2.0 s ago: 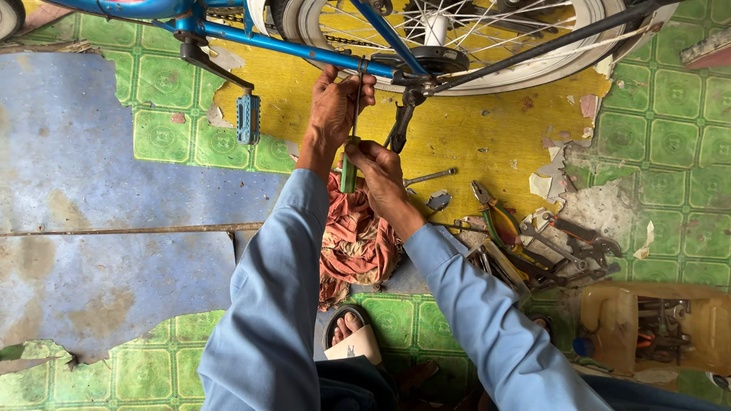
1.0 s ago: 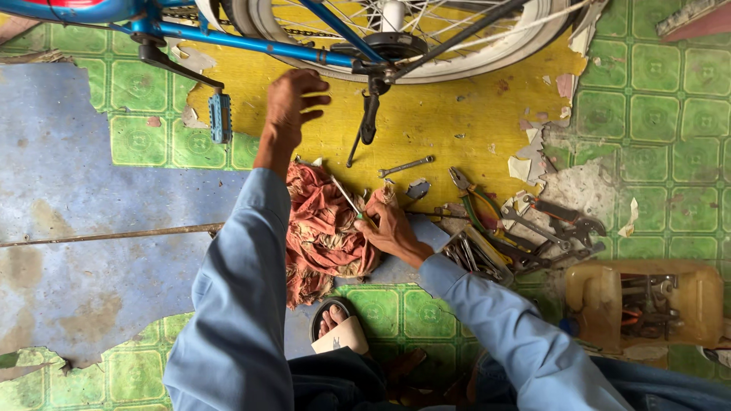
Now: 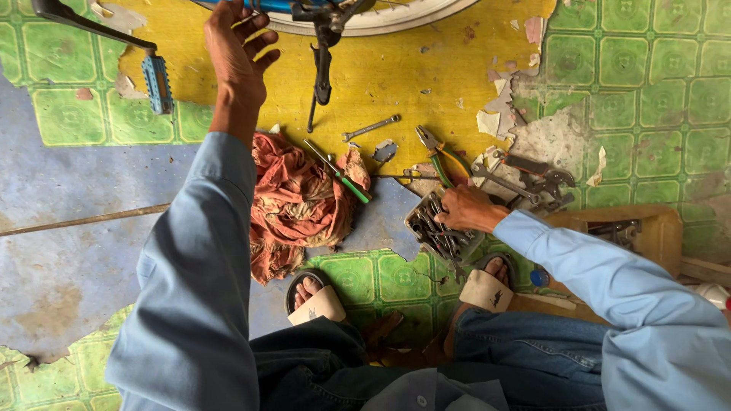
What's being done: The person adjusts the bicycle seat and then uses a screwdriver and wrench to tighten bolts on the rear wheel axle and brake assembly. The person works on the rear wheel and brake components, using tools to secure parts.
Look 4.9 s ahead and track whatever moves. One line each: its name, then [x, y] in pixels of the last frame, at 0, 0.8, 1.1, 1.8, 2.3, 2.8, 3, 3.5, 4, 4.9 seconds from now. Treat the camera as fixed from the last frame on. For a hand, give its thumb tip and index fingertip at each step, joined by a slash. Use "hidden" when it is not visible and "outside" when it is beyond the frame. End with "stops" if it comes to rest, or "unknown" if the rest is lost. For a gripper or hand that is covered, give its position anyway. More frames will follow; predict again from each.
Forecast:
crumpled reddish-orange rag: [295, 200] [295, 200] [295, 200] [295, 200] [295, 200] [295, 200] [295, 200] [278, 223] [242, 194] [242, 194]
dark steel wrench: hidden hidden hidden hidden [484, 230] [473, 198] [477, 189] [486, 164] [497, 135] [356, 39]
left hand: outside/[246, 8] outside/[247, 8] outside outside/[252, 2] outside/[255, 7] [242, 16]/[253, 26] [305, 154]/[295, 121] [245, 191]/[239, 183] outside/[237, 8] [336, 32]/[336, 38]
right hand: [437, 219]/[457, 216] [473, 190]/[484, 190] [433, 244]/[436, 233] [454, 273]/[473, 256] [496, 235]/[498, 231] [476, 205]/[479, 203] [484, 176]/[489, 172] [496, 213]/[488, 198] [478, 144]/[479, 137] [347, 34]/[345, 38]

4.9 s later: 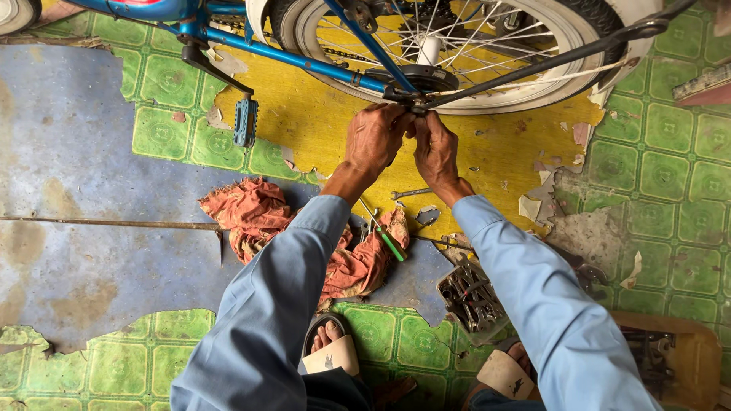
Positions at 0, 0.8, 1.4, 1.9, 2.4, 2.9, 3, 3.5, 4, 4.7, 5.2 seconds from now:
dark steel wrench: [424, 123] [422, 124] [422, 127] [463, 121] [423, 131] [422, 129] [421, 130] [444, 127] [444, 130] [446, 122] [432, 127]
right hand: [417, 118]/[414, 121] [414, 120]/[416, 117] [415, 128]/[414, 123] [464, 132]/[470, 130] [416, 124]/[418, 137] [413, 122]/[410, 131] [411, 123]/[409, 126] [447, 134]/[447, 128] [440, 132]/[448, 136] [444, 137]/[448, 114] [424, 122]/[431, 130]

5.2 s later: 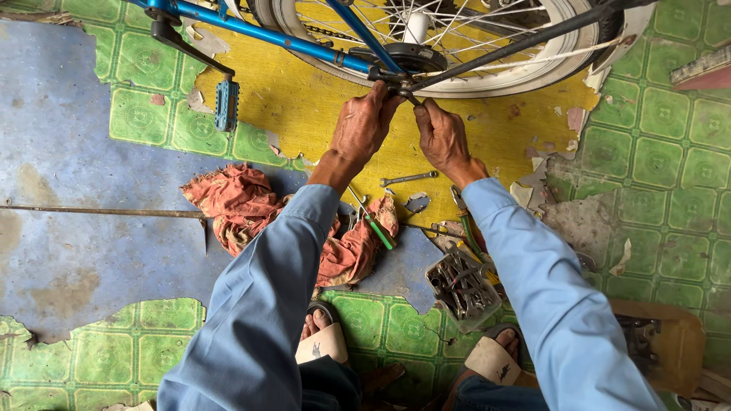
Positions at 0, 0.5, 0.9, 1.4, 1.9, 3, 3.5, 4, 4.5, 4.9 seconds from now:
dark steel wrench: [421, 111] [435, 113] [418, 113] [405, 119] [403, 119] [436, 109] [422, 109] [433, 112] [411, 114] [424, 110]
right hand: [414, 105]/[421, 114] [431, 115]/[444, 113] [411, 110]/[417, 118] [402, 110]/[395, 127] [403, 109]/[389, 123] [431, 115]/[449, 111] [420, 109]/[423, 117] [428, 114]/[444, 118] [408, 111]/[408, 129] [420, 109]/[423, 117]

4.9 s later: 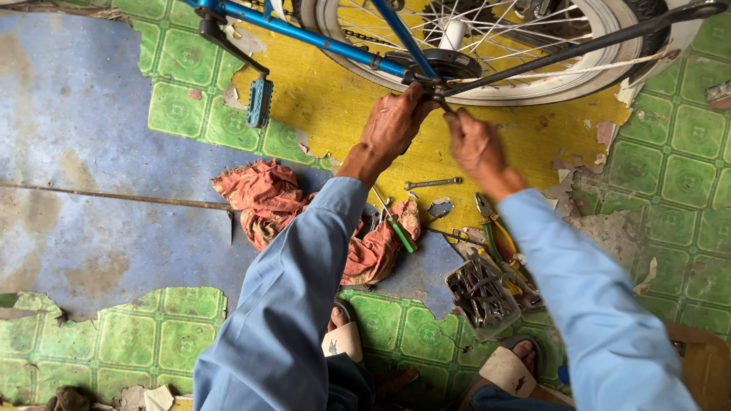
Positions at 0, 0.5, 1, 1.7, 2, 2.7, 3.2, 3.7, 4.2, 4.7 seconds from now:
dark steel wrench: [453, 116] [462, 113] [448, 117] [446, 117] [451, 115] [447, 179] [434, 185] stops
left hand: [435, 104]/[426, 98] [433, 105]/[426, 96] [432, 104]/[423, 98] [431, 103]/[423, 97] [432, 102]/[424, 95] [167, 24]/[181, 36] outside [178, 4]/[197, 7] [193, 16]/[194, 10] [185, 13]/[195, 12]
right hand: [450, 115]/[451, 123] [459, 116]/[474, 129] [450, 117]/[446, 122] [444, 112]/[441, 125] [452, 113]/[455, 125] [444, 182]/[454, 186] [434, 192]/[444, 190] stops

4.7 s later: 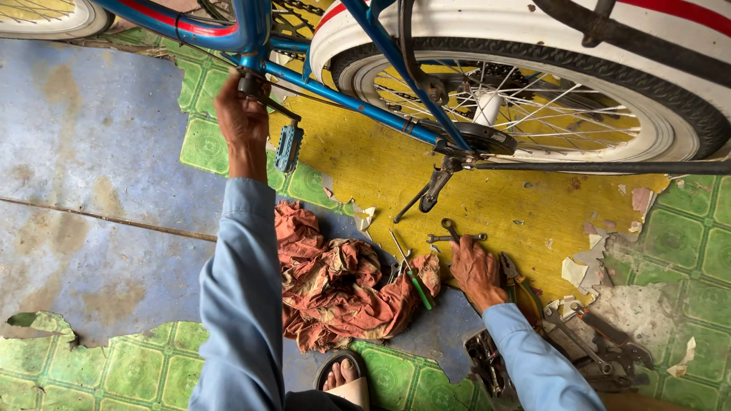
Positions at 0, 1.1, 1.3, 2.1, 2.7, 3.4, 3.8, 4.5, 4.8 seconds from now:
left hand: [228, 65]/[236, 64] [150, 3]/[175, 21] outside/[169, 14] outside outside outside outside outside outside

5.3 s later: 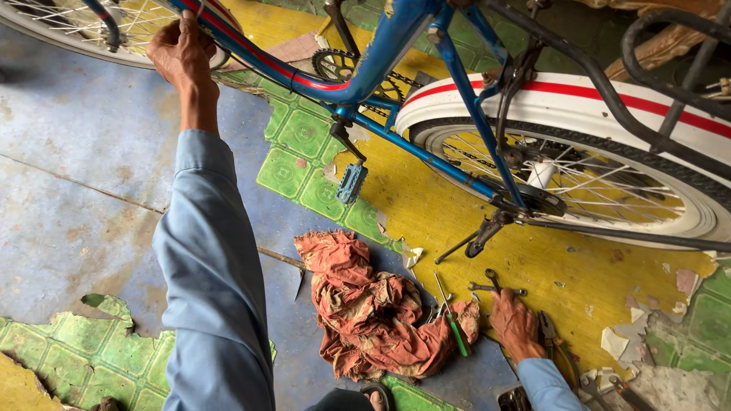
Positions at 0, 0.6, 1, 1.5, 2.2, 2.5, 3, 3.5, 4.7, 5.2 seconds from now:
left hand: outside/[192, 5] [320, 117]/[317, 129] [386, 133]/[392, 133] [383, 132]/[390, 131] [321, 93]/[337, 103] [323, 98]/[324, 111] [319, 124]/[322, 131] [409, 143]/[412, 148] [438, 161]/[449, 155] [412, 149]/[418, 148]

